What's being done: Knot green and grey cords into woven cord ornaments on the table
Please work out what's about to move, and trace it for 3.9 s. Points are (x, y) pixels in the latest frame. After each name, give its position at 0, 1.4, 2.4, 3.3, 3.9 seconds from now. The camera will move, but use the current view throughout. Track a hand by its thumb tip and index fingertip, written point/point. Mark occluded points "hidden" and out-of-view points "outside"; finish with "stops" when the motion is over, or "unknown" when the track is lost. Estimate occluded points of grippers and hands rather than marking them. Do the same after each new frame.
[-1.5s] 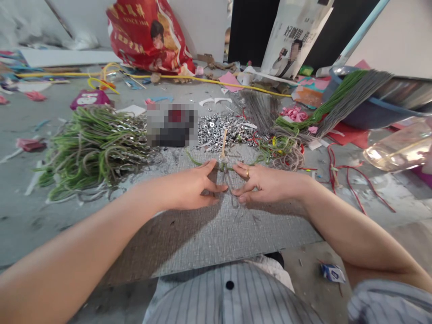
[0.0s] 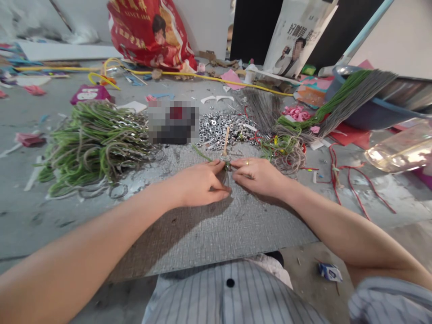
left hand: (225, 195)/(226, 195) (213, 170)/(217, 169) (214, 184)/(213, 190) (218, 166)/(217, 167) (213, 167)/(219, 165)
right hand: (234, 176)/(232, 180) (241, 167)/(235, 168) (241, 177)/(241, 180) (236, 164)/(237, 165) (241, 164)/(235, 163)

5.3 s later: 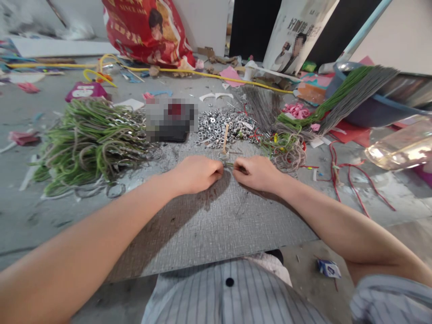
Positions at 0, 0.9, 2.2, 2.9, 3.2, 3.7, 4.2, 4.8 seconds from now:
left hand: (216, 174)/(216, 178) (217, 173)/(217, 176) (212, 168)/(212, 171) (207, 163)/(208, 160) (198, 163)/(200, 169) (210, 184)/(203, 191) (214, 168)/(210, 174) (210, 168)/(218, 170)
right hand: (234, 173)/(236, 174) (234, 176)/(236, 178) (238, 177)/(238, 181) (233, 170)/(242, 175) (238, 168)/(251, 175) (231, 188)/(243, 186) (238, 149)/(233, 150) (235, 143)/(231, 140)

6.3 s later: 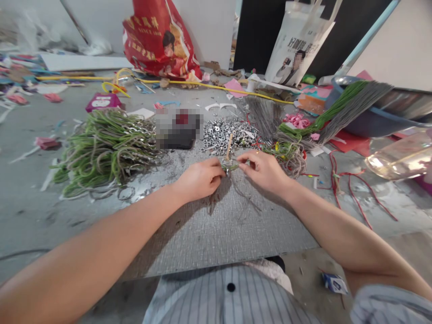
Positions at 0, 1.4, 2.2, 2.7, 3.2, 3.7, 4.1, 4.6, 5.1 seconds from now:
green and grey knotted cord ornament: (230, 167) (235, 167) (232, 170) (230, 171) (229, 170) (228, 170) (226, 170) (222, 171) (213, 174)
left hand: (216, 176)/(223, 179) (232, 171)/(223, 179) (230, 170)/(226, 176) (222, 176)/(221, 179) (223, 176)/(222, 178) (223, 175)/(221, 180) (216, 176)/(217, 179) (191, 175)/(188, 178) (199, 167)/(193, 168)
right hand: (241, 166)/(236, 163) (242, 160)/(241, 160) (235, 171)/(229, 174) (235, 171)/(234, 175) (233, 173)/(232, 176) (231, 174)/(229, 174) (230, 176)/(228, 175) (231, 177)/(231, 176) (221, 201)/(212, 180)

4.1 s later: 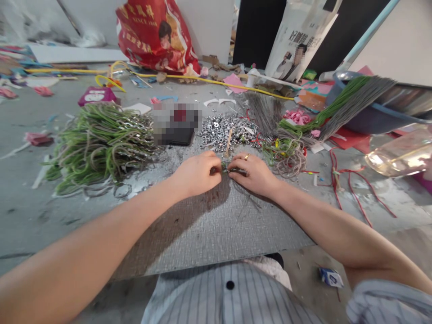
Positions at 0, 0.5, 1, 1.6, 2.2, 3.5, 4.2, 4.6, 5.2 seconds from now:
green and grey knotted cord ornament: (225, 167) (221, 168) (212, 171) (210, 170) (221, 169) (231, 167) stops
left hand: (215, 174)/(216, 176) (189, 172)/(186, 175) (198, 164)/(191, 165) (192, 164)/(190, 169) (219, 161)/(221, 168) (229, 169)/(230, 170) (225, 170)/(227, 176) (219, 172)/(221, 178) (221, 172)/(220, 179)
right hand: (230, 173)/(227, 172) (230, 174)/(230, 173) (220, 199)/(211, 177) (221, 206)/(210, 186) (228, 175)/(222, 173) (235, 168)/(234, 170) (233, 168)/(234, 176) (232, 175)/(230, 171) (230, 175)/(228, 173)

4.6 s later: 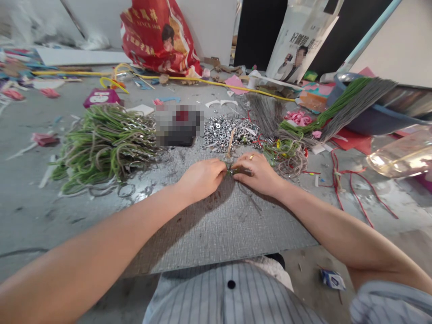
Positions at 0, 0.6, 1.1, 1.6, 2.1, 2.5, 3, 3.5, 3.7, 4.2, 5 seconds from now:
right hand: (233, 175)/(231, 171) (231, 176)/(230, 173) (232, 172)/(232, 176) (234, 173)/(234, 177) (238, 171)/(238, 175) (250, 164)/(249, 168) (258, 160)/(256, 164) (246, 196)/(241, 202) (242, 202)/(243, 207) (235, 166)/(233, 169) (233, 176)/(232, 179)

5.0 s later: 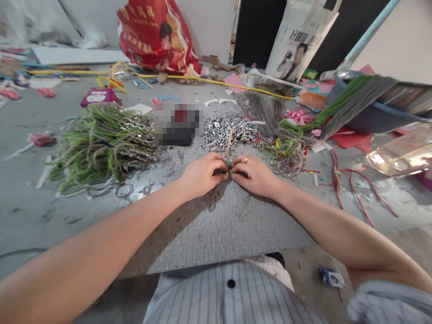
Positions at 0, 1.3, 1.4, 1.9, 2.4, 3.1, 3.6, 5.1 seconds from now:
left hand: (225, 176)/(226, 175) (233, 181)/(227, 166) (234, 183)/(228, 166) (237, 197)/(235, 158) (238, 187)/(234, 156) (218, 162)/(223, 166) (231, 164)/(234, 157) (221, 176)/(225, 178)
right hand: (231, 175)/(231, 178) (233, 185)/(229, 159) (239, 177)/(231, 166) (245, 172)/(233, 162) (242, 168)/(233, 161) (221, 193)/(219, 197) (231, 168)/(231, 168) (228, 178)/(230, 177)

